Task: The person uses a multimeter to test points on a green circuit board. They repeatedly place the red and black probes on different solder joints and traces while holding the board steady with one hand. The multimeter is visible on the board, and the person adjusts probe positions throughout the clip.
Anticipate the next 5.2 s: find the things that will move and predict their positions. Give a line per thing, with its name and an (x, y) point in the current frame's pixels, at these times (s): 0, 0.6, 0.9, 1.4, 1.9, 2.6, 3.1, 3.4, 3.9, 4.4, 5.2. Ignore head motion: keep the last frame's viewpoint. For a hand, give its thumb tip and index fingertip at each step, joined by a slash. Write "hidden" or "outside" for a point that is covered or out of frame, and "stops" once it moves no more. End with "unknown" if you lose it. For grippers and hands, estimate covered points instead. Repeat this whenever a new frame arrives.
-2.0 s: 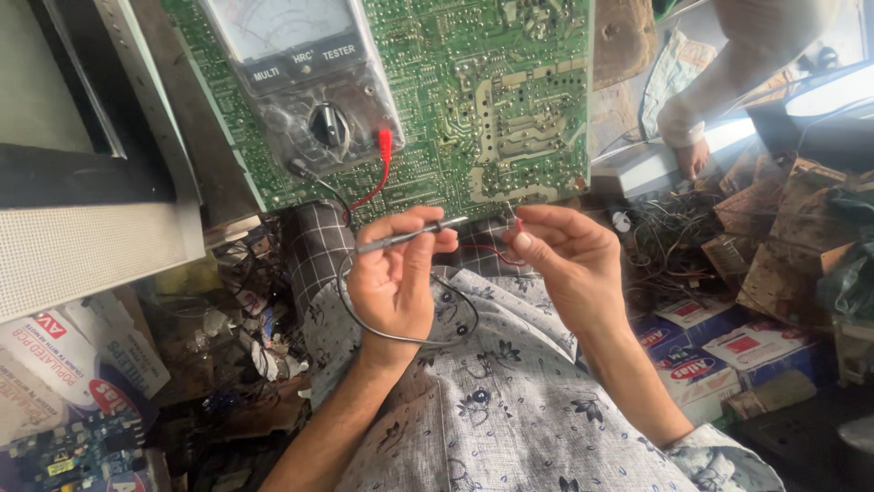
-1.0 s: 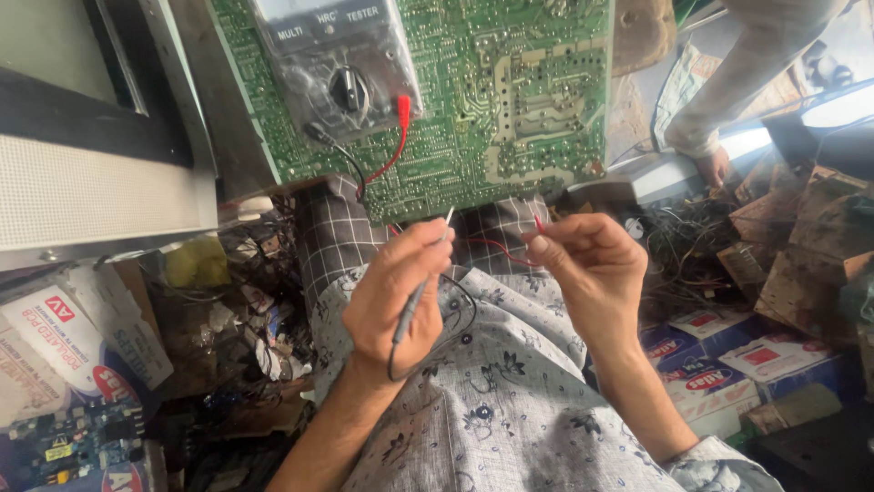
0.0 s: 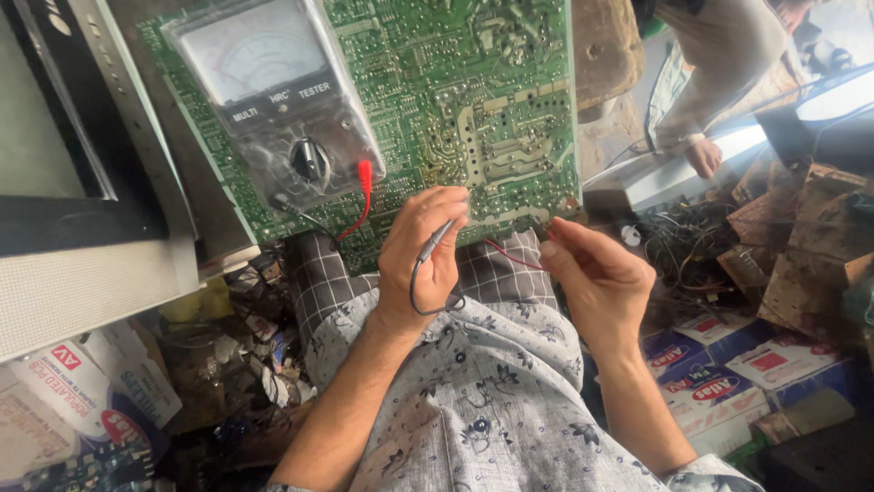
black multimeter probe: (438, 236) (441, 242) (443, 239) (422, 301) (360, 304) (346, 306) (273, 286) (376, 310) (383, 297) (383, 297) (384, 311)
red multimeter probe lead: (550, 235) (576, 218) (572, 217) (569, 230) (546, 245) (493, 289) (494, 284) (488, 283) (484, 278) (416, 247) (419, 256)
left hand: (465, 212)/(460, 203) (473, 219)/(463, 209) (475, 217)/(465, 206) (449, 265)/(441, 258) (382, 281)/(365, 276) (370, 290)/(356, 278) (303, 263)/(279, 252) (395, 289)/(379, 289) (401, 281)/(388, 281) (401, 281)/(390, 282) (403, 290)/(392, 288)
right hand: (550, 247)/(559, 223) (575, 228)/(581, 211) (568, 231)/(575, 212) (574, 237)/(580, 223) (549, 251)/(555, 239) (480, 302)/(484, 296) (489, 296)/(493, 289) (491, 295)/(495, 288) (489, 280)/(493, 274) (418, 246)/(416, 237) (433, 267)/(418, 252)

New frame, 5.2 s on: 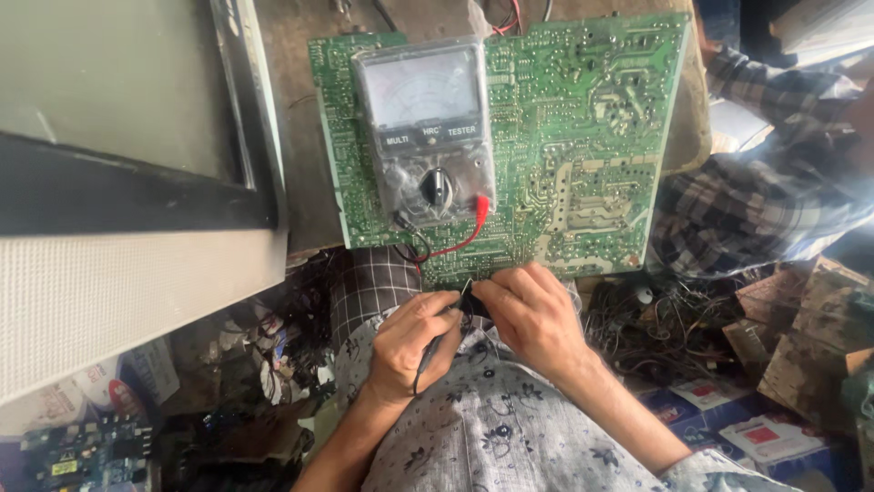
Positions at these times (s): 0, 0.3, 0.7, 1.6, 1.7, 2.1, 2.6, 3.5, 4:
red multimeter probe lead: (478, 288) (475, 290) (475, 289) (581, 86) (580, 78) (569, 93) (581, 83) (570, 90) (574, 68)
right hand: (488, 300)/(479, 285) (485, 304)/(477, 287) (492, 308)/(475, 286) (584, 83)/(591, 70) (582, 80)/(589, 67) (577, 85)/(577, 80) (581, 84)/(585, 76) (571, 89)/(577, 82) (576, 68)/(581, 64)

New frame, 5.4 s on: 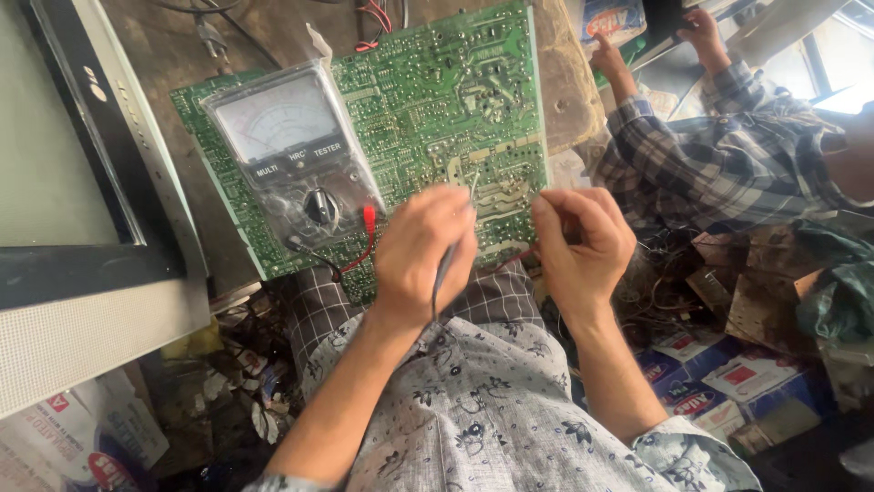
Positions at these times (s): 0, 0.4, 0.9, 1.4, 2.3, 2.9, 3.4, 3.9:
black multimeter probe: (452, 246) (453, 190) (451, 181) (450, 178) (451, 181) (456, 175) stops
red multimeter probe lead: (538, 201) (514, 161) (481, 120) (470, 123) (484, 115) (486, 106) (474, 108) (470, 112)
left hand: (471, 216)/(467, 208) (463, 169)/(459, 159) (459, 168)/(459, 150) (463, 163)/(458, 151) stops
right hand: (540, 201)/(546, 196) (515, 162)/(523, 156) (484, 122)/(488, 112) (474, 127)/(476, 116) (488, 118)/(488, 107) (484, 105)/(483, 93) (476, 114)/(472, 100) (470, 118)/(468, 107)

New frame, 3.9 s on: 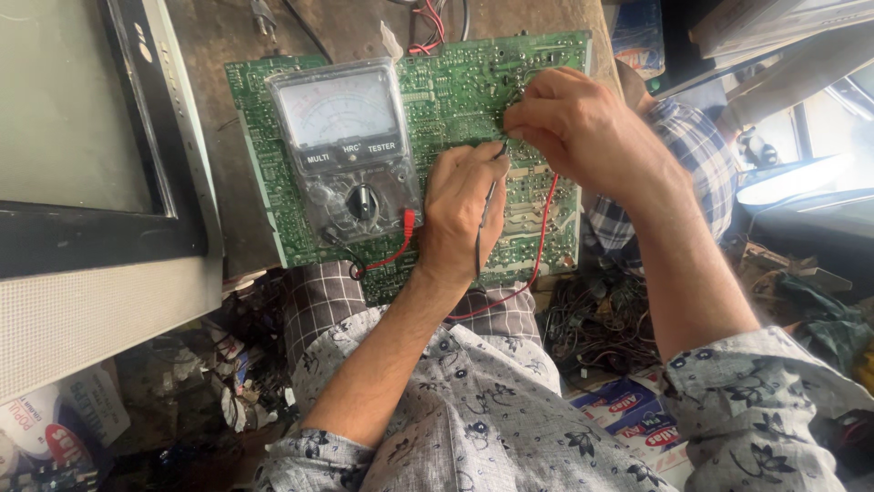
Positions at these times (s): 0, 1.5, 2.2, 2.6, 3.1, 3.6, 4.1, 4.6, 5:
black multimeter probe: (492, 187) (499, 189) (502, 191) (501, 190) (501, 189) (495, 217) (506, 192) stops
red multimeter probe lead: (513, 128) (576, 189) (537, 172) (532, 170) (531, 169) (577, 198) (561, 192) (551, 180) (549, 179)
left hand: (502, 179)/(504, 161) (517, 179)/(517, 167) (515, 183)/(523, 170) (514, 184)/(521, 169) (513, 183)/(520, 167) (513, 199)/(510, 192) (524, 183)/(527, 168) stops
right hand: (513, 134)/(513, 123) (578, 188)/(585, 184) (539, 174)/(543, 164) (534, 174)/(539, 164) (534, 172)/(540, 162) (576, 195)/(583, 193) (561, 192)/(570, 187) (551, 182)/(559, 175) (549, 180)/(557, 173)

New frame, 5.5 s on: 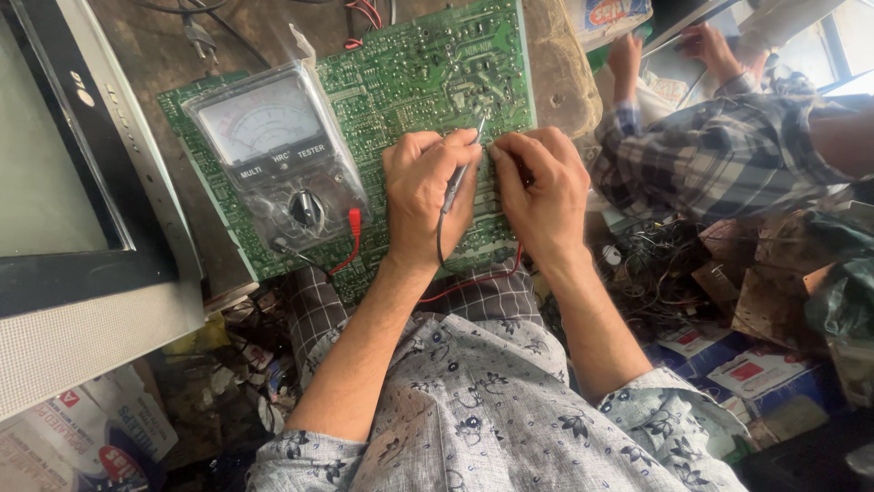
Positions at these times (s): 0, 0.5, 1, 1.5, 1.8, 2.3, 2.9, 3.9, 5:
black multimeter probe: (460, 172) (459, 171) (514, 322) (487, 295) (472, 279) (448, 255) (471, 115) stops
red multimeter probe lead: (496, 149) (495, 147) (557, 209) (596, 302) (606, 285) (567, 247) (536, 121) (523, 110) (518, 109)
left hand: (477, 160)/(475, 146) (478, 162)/(476, 148) (555, 313)/(577, 301) outside outside (488, 241)/(484, 224) (493, 114)/(482, 102) stops
right hand: (500, 150)/(502, 140) (497, 150)/(500, 140) (559, 213)/(567, 205) (601, 293)/(606, 289) (609, 278)/(615, 274) (572, 245)/(577, 239) (534, 122)/(541, 116) (523, 109)/(529, 103) (517, 105)/(520, 96)

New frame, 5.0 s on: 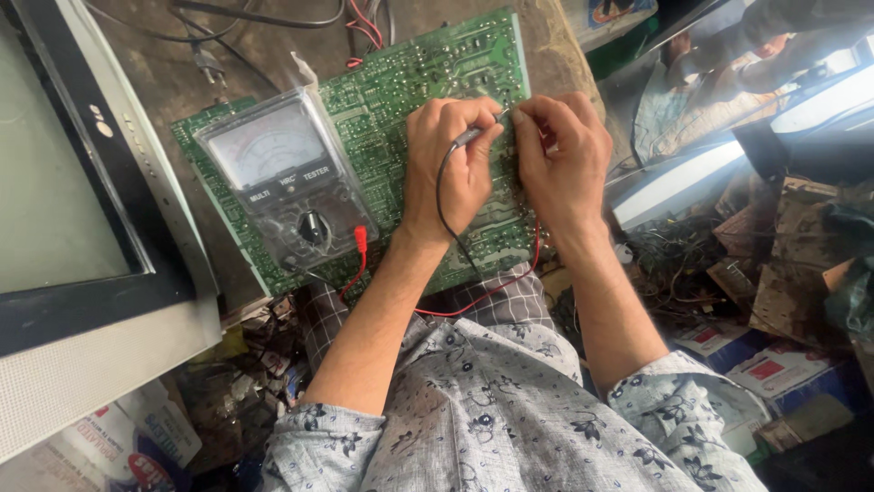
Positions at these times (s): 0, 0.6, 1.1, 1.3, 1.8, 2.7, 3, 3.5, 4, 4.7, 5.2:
black multimeter probe: (472, 133) (473, 99) (473, 101) (473, 101) (474, 102) (474, 102) (472, 103) (470, 102) (452, 265) (474, 382) (469, 402)
red multimeter probe lead: (523, 119) (533, 126) (525, 123) (525, 123) (521, 124) (520, 127) (520, 125) (518, 124) (562, 232) (506, 351) (487, 320)
left hand: (496, 123)/(488, 117) (500, 103)/(488, 91) (500, 105)/(486, 93) (500, 104)/(489, 95) (501, 105)/(490, 97) (499, 106)/(487, 97) (498, 106)/(488, 96) (497, 106)/(487, 92) (480, 254)/(473, 241) (471, 372)/(484, 360) (458, 386)/(465, 359)
right hand: (522, 114)/(524, 106) (529, 123)/(536, 116) (523, 118)/(528, 112) (522, 118)/(526, 112) (517, 124)/(520, 116) (519, 126)/(525, 121) (521, 124)/(524, 117) (518, 124)/(522, 117) (561, 233)/(574, 223) (486, 354)/(489, 293) (475, 348)/(472, 338)

